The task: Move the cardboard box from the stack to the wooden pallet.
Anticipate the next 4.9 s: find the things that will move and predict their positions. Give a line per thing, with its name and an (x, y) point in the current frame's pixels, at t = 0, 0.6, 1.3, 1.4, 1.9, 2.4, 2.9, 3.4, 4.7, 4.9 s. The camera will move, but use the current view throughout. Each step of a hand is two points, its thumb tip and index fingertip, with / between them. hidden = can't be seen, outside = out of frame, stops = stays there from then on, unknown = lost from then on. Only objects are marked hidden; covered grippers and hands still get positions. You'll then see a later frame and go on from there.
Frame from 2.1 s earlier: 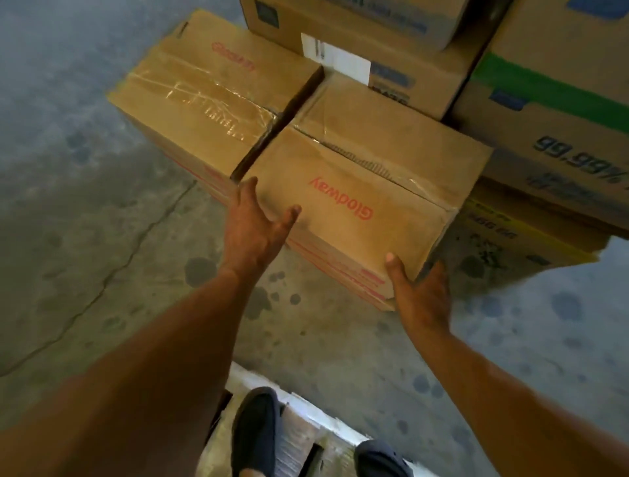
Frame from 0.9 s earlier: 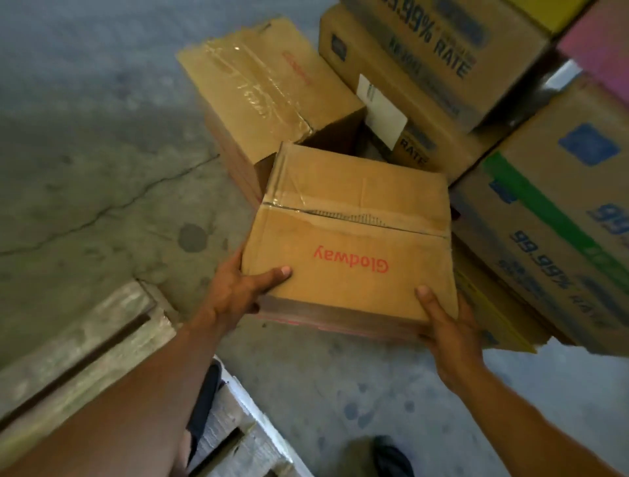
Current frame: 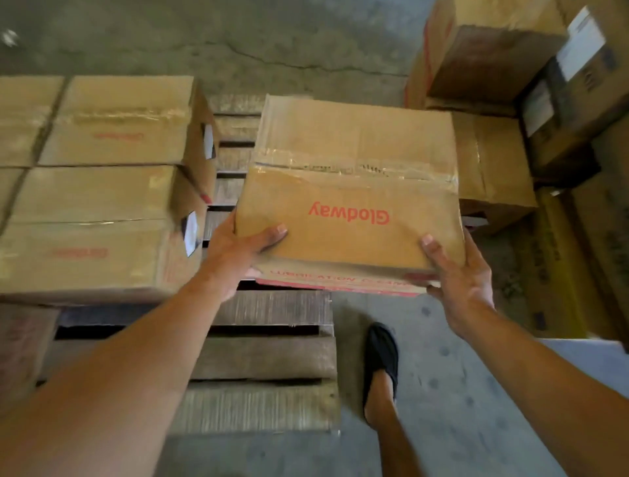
cardboard box with red Glodway logo: (354, 189) (198, 436) outside outside outside outside outside outside hidden hidden
left hand: (289, 229)/(269, 206) (151, 460)/(137, 437) outside outside outside outside outside unknown
right hand: (419, 235)/(446, 215) (297, 431)/(331, 389) (85, 445)/(149, 406) (89, 443)/(148, 407) (70, 442)/(135, 406) (68, 441)/(129, 404) (134, 451)/(184, 390) unknown

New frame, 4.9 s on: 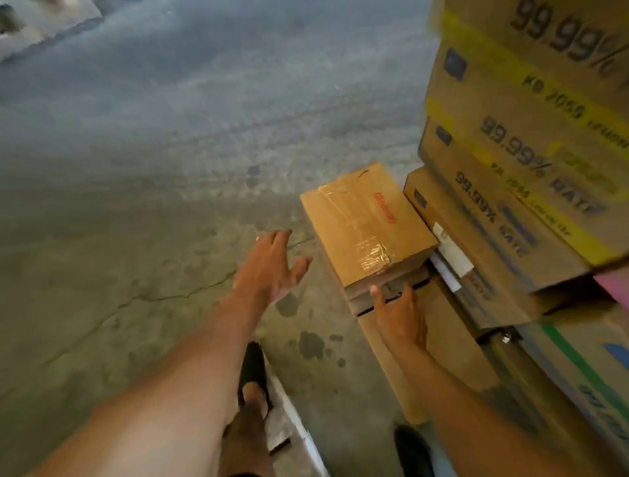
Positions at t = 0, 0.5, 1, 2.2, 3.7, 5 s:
cardboard box with red Glodway logo: (369, 226) (376, 230) (375, 228) (221, 425) (225, 440) (225, 440)
left hand: (309, 253)/(286, 227) (317, 215)/(307, 182) (318, 219)/(313, 194) outside (266, 472)/(245, 458) (381, 329)/(365, 304)
right hand: (373, 283)/(405, 280) (342, 255)/(372, 277) (337, 259)/(363, 268) outside/(261, 436) (340, 438)/(363, 415) (406, 384)/(428, 410)

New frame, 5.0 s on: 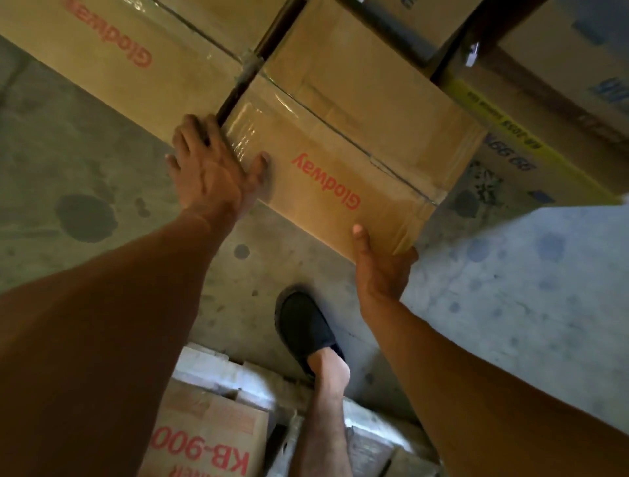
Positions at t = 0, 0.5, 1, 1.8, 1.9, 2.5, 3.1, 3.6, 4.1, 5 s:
cardboard box with red Glodway logo: (354, 133) (359, 151) (364, 190) (471, 342) (502, 379) outside outside outside outside outside
left hand: (264, 153)/(203, 117) (280, 177)/(250, 173) (313, 258)/(281, 241) outside/(430, 463) outside outside outside outside outside (44, 84)/outside
right hand: (355, 225)/(400, 241) (407, 223)/(430, 227) (454, 222)/(461, 202) (607, 349)/(592, 293) outside outside outside outside outside (210, 112)/(265, 88)

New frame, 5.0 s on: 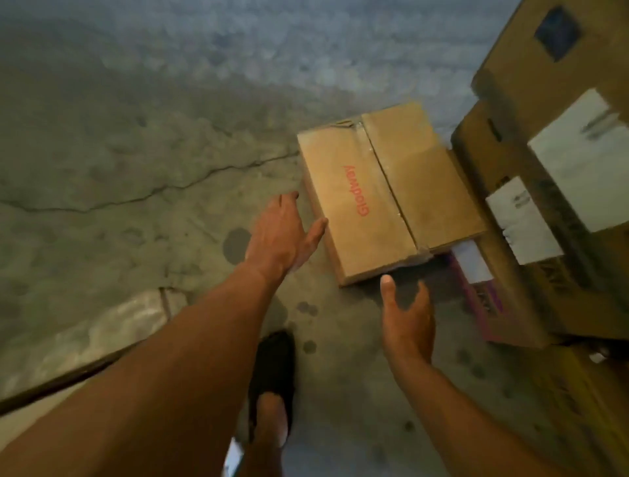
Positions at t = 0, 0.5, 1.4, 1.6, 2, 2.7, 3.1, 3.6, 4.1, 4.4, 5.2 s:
cardboard box with red Glodway logo: (388, 192) (397, 197) (328, 179) (318, 188) (338, 231) outside outside outside hidden outside outside
left hand: (325, 217)/(292, 192) (325, 152)/(308, 111) (257, 178)/(240, 179) (245, 190)/(230, 197) (278, 301)/(232, 274) outside outside unknown
right hand: (389, 278)/(425, 280) (344, 240)/(374, 262) (364, 201)/(381, 197) (385, 191)/(395, 192) (446, 252)/(465, 243) outside unknown

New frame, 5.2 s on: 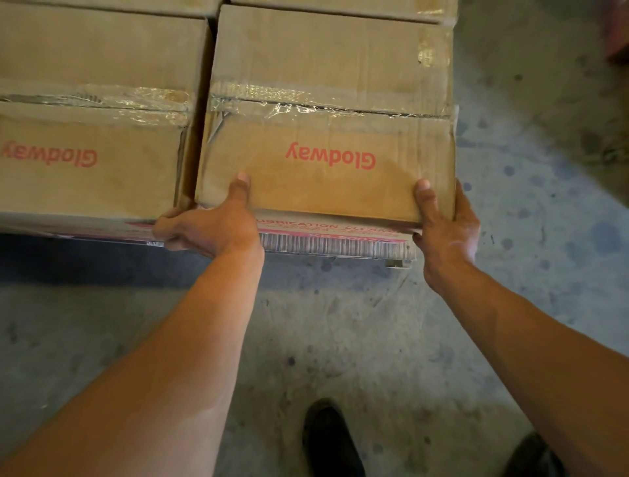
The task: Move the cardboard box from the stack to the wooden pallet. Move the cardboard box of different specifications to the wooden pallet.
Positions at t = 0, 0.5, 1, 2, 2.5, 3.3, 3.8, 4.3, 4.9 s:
cardboard box with red Glodway logo: (331, 118) (335, 127) (382, 188) stops
left hand: (244, 174)/(184, 203) (236, 177)/(168, 206) outside unknown
right hand: (420, 177)/(446, 177) (420, 180)/(437, 177) outside unknown

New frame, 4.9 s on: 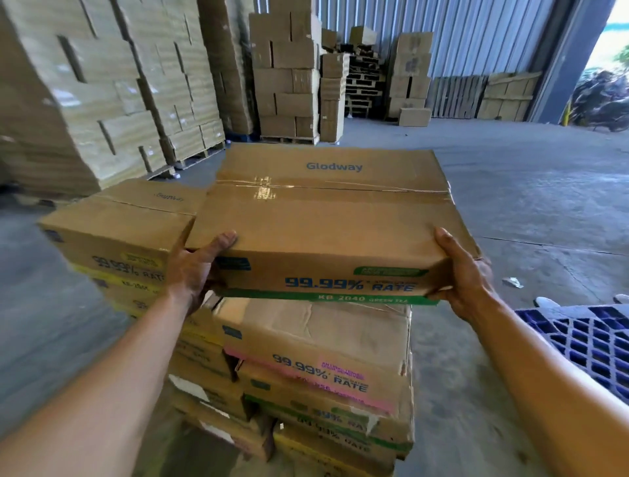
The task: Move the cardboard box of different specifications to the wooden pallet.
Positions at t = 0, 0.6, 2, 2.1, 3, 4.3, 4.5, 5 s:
wide cardboard box with green stripe and blue logo: (329, 218) (397, 245) hidden hidden hidden hidden hidden hidden
left hand: (237, 232)/(221, 223) (263, 342)/(190, 327) unknown
right hand: (435, 231)/(449, 239) (479, 218)/(462, 211) unknown

